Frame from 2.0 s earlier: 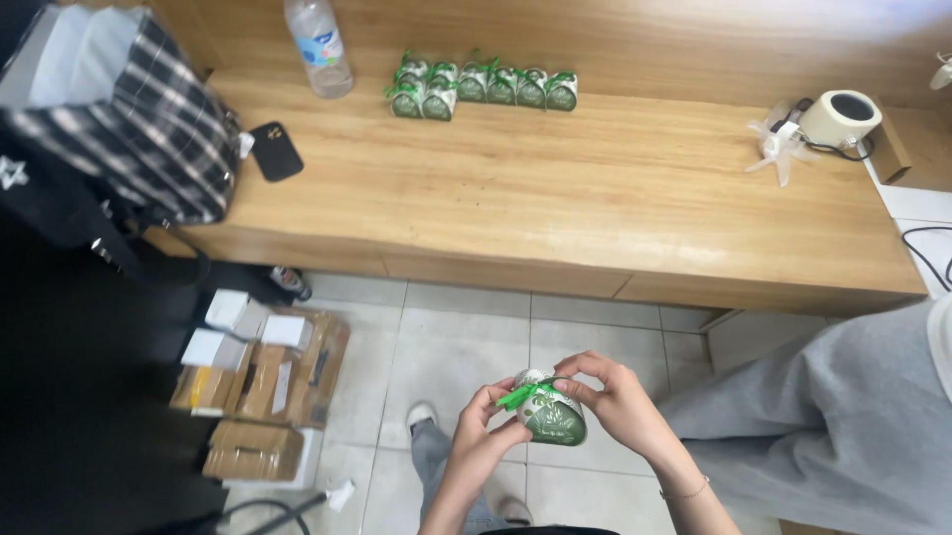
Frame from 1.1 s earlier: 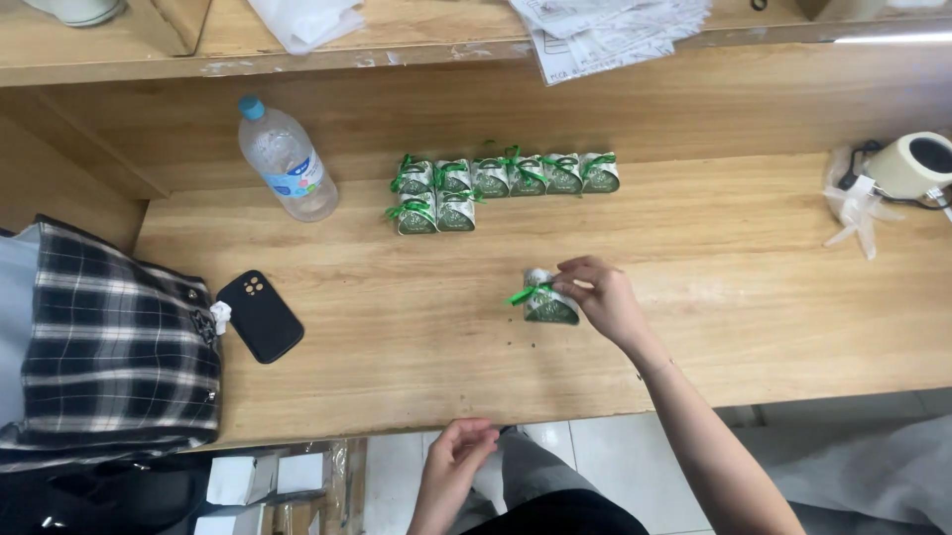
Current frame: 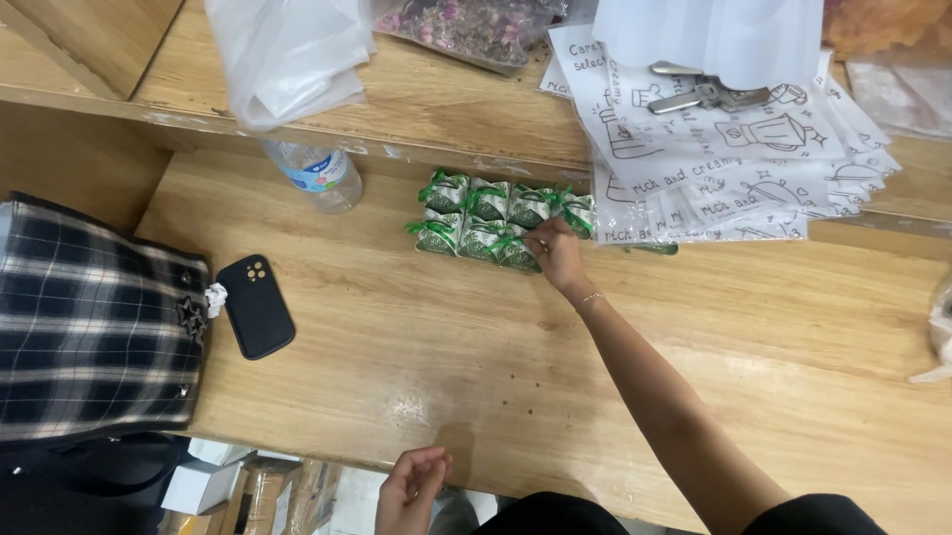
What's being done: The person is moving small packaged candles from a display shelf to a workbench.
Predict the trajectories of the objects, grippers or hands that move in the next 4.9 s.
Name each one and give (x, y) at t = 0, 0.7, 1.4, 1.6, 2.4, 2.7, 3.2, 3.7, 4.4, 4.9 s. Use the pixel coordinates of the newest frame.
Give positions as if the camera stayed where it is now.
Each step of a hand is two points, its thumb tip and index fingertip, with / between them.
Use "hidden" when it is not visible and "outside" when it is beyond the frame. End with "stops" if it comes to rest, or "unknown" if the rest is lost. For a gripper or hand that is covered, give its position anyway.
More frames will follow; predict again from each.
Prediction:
left hand: (440, 466)/(442, 453) (443, 468)/(444, 455) (417, 462)/(419, 451) (378, 533)/(378, 516) outside outside outside outside unknown
right hand: (527, 241)/(526, 235) (532, 247)/(536, 229) (430, 397)/(423, 396) (393, 446)/(384, 447) outside outside outside unknown

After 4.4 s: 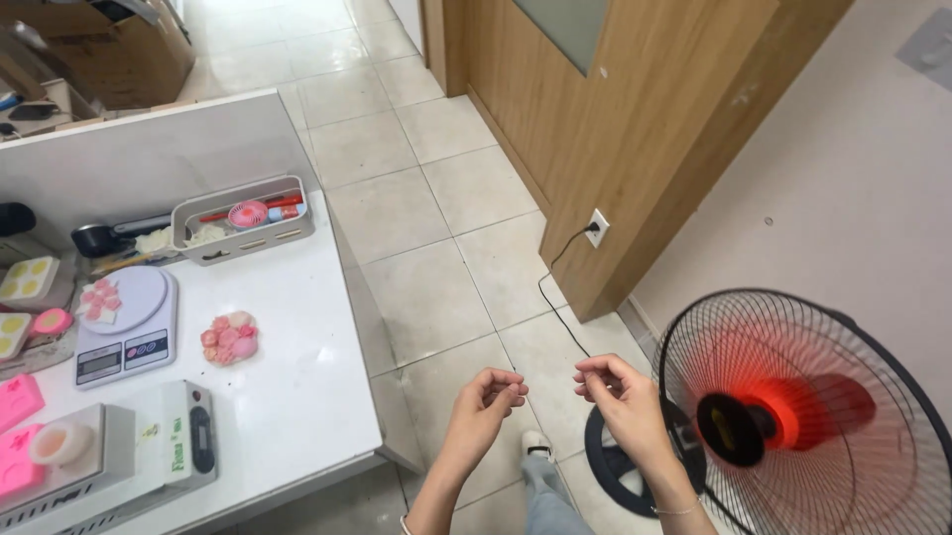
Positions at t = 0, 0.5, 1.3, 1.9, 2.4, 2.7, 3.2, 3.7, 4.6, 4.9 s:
left hand: (512, 386)/(519, 380) (505, 226)/(509, 227) (402, 58)/(407, 61) outside outside outside outside outside outside outside
right hand: (589, 374)/(579, 369) (563, 191)/(554, 194) (444, 50)/(439, 52) outside outside outside outside outside outside outside

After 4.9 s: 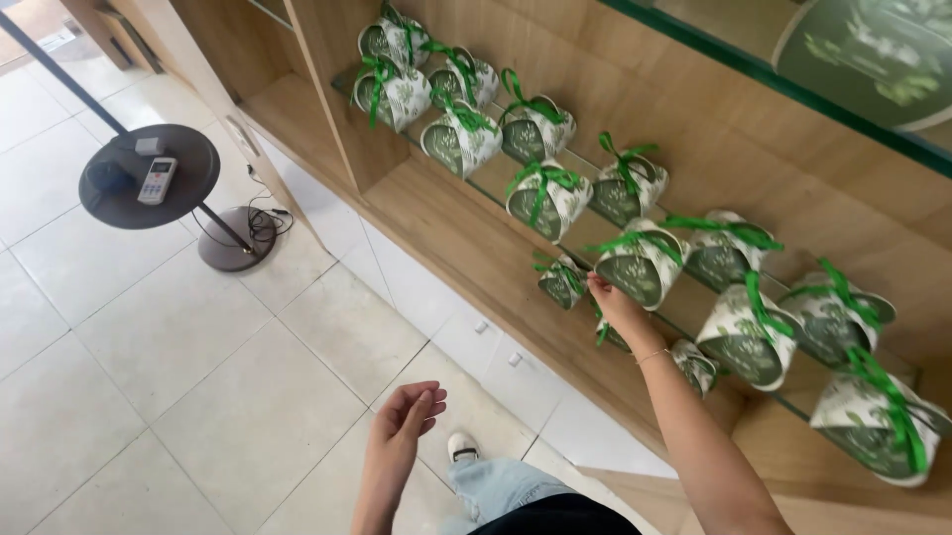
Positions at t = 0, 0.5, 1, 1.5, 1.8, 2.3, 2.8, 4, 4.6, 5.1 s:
small green candle box with ribbon: (562, 282) (551, 285) (480, 321) (405, 445) outside outside outside hidden hidden hidden
left hand: (421, 392)/(434, 385) (399, 345)/(410, 342) (439, 337)/(436, 288) (374, 422)/(421, 398) (410, 514)/(458, 484) outside outside unknown
right hand: (590, 279)/(589, 276) (567, 270)/(574, 274) (510, 305)/(509, 308) (450, 424)/(447, 415) (489, 521)/(485, 510) outside outside unknown

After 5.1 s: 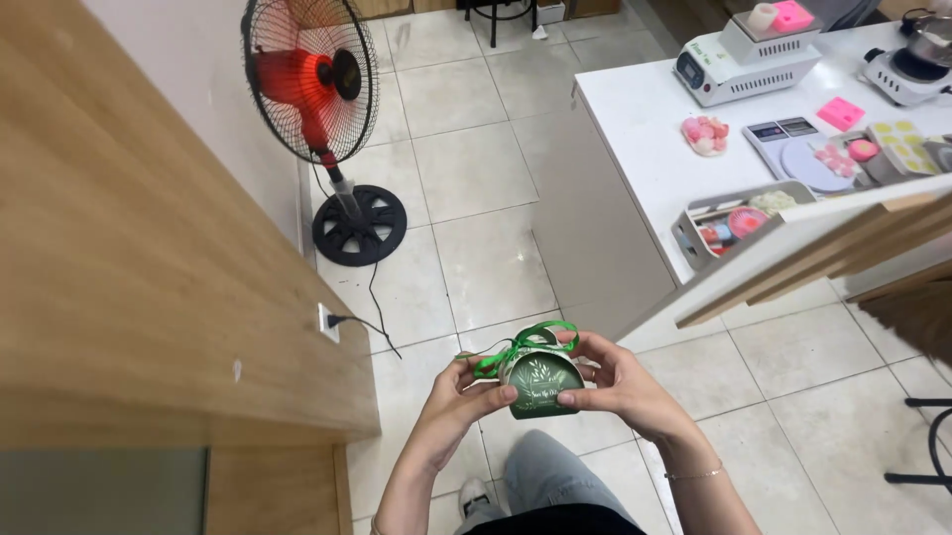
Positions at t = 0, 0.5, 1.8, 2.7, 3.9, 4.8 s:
small green candle box with ribbon: (540, 374) (524, 107) outside outside outside outside
left hand: (511, 390)/(495, 358) (506, 132)/(500, 126) outside outside outside outside
right hand: (560, 401)/(552, 337) (542, 142)/(534, 112) outside outside outside outside

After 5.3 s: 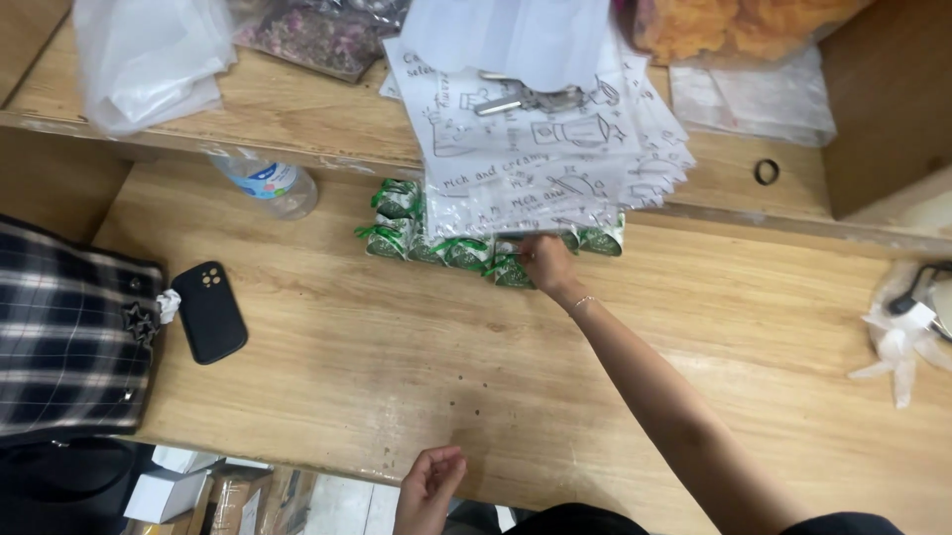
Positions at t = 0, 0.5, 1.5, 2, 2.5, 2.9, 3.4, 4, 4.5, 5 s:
left hand: (460, 464)/(458, 453) (479, 466)/(477, 457) (419, 509)/(417, 497) outside outside outside outside outside outside unknown
right hand: (523, 256)/(521, 252) (522, 251)/(518, 247) (467, 415)/(460, 409) outside outside outside outside unknown

